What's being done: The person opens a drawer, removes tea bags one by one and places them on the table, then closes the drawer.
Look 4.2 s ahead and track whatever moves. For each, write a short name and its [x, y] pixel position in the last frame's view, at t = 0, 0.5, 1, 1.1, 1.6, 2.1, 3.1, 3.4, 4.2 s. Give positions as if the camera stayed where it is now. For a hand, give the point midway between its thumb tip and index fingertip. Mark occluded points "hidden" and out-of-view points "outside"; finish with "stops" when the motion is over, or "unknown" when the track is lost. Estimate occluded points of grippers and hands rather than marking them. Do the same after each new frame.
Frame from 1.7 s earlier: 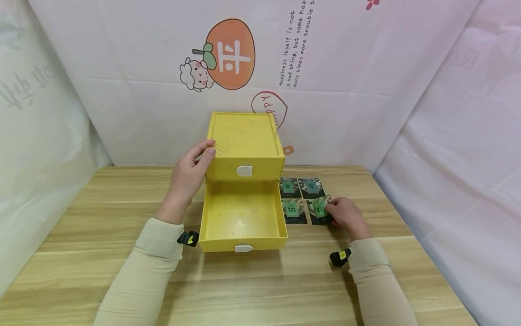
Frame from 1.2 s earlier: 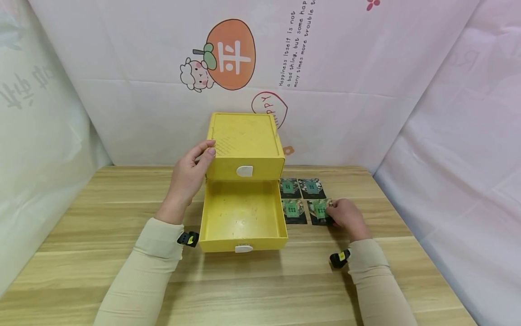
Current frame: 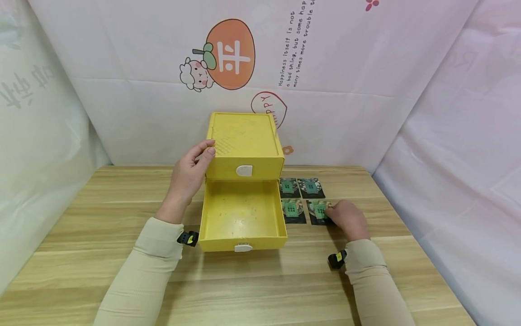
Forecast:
right hand: [338, 215] [334, 214] [333, 214] [333, 214] [334, 205] [328, 189] [308, 181] [298, 187] [264, 215]

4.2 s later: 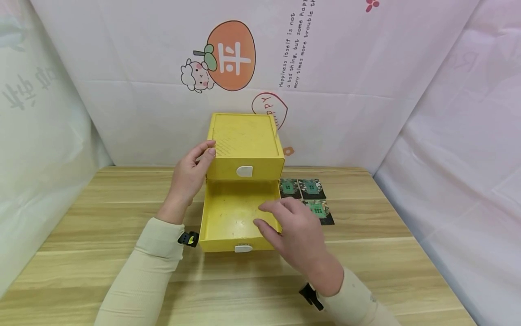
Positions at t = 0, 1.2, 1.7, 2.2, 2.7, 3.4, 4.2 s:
yellow drawer with white handle: [243, 221] [243, 221] [243, 221] [243, 220] [244, 214] [244, 208] [243, 202]
right hand: [263, 216] [242, 248] [244, 248] [246, 245] [248, 233] [246, 224] [246, 215]

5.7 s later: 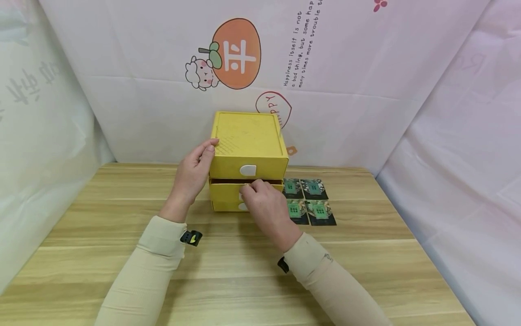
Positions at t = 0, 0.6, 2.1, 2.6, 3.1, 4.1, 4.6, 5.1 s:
right hand: [248, 191] [249, 187] [248, 186] [245, 193] [249, 203] [251, 205] [251, 205] [252, 209]

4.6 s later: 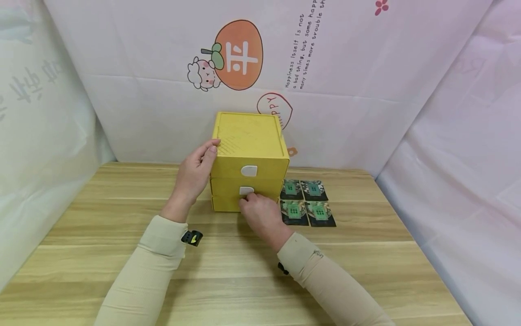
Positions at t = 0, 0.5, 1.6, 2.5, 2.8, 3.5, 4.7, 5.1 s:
yellow drawer with white handle: [246, 205] [246, 207] [245, 214] [245, 220] [245, 222] [246, 227] [246, 232] [245, 232]
right hand: [252, 205] [252, 210] [252, 222] [256, 234] [258, 239] [260, 249] [255, 256] [254, 256]

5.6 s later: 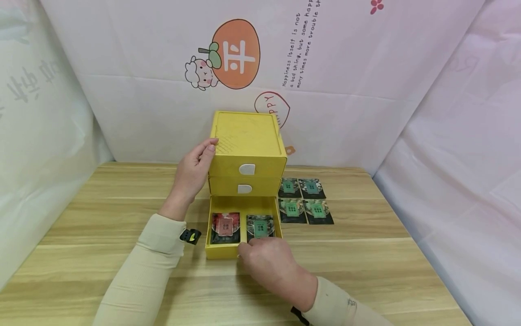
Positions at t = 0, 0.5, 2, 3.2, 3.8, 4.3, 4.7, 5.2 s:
right hand: [250, 252] [253, 231] [262, 234] [264, 233] [263, 232] [262, 232] [262, 232] [260, 224]

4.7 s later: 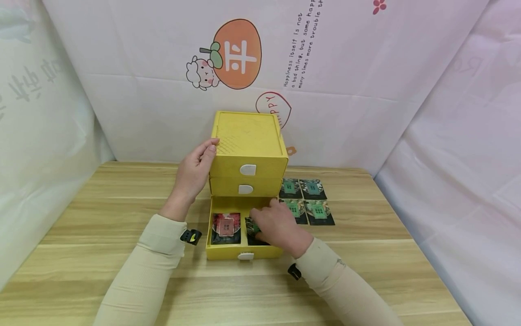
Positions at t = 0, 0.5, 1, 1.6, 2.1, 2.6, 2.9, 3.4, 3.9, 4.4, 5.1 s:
green and black tea bag: [255, 230] [256, 226] [258, 216] [265, 210] [277, 205] [295, 203] [305, 205] [306, 221] [300, 231] [298, 239] [299, 241]
right hand: [263, 232] [261, 224] [262, 214] [271, 204] [288, 207] [307, 200] [316, 197] [318, 210] [312, 220] [312, 227] [313, 233]

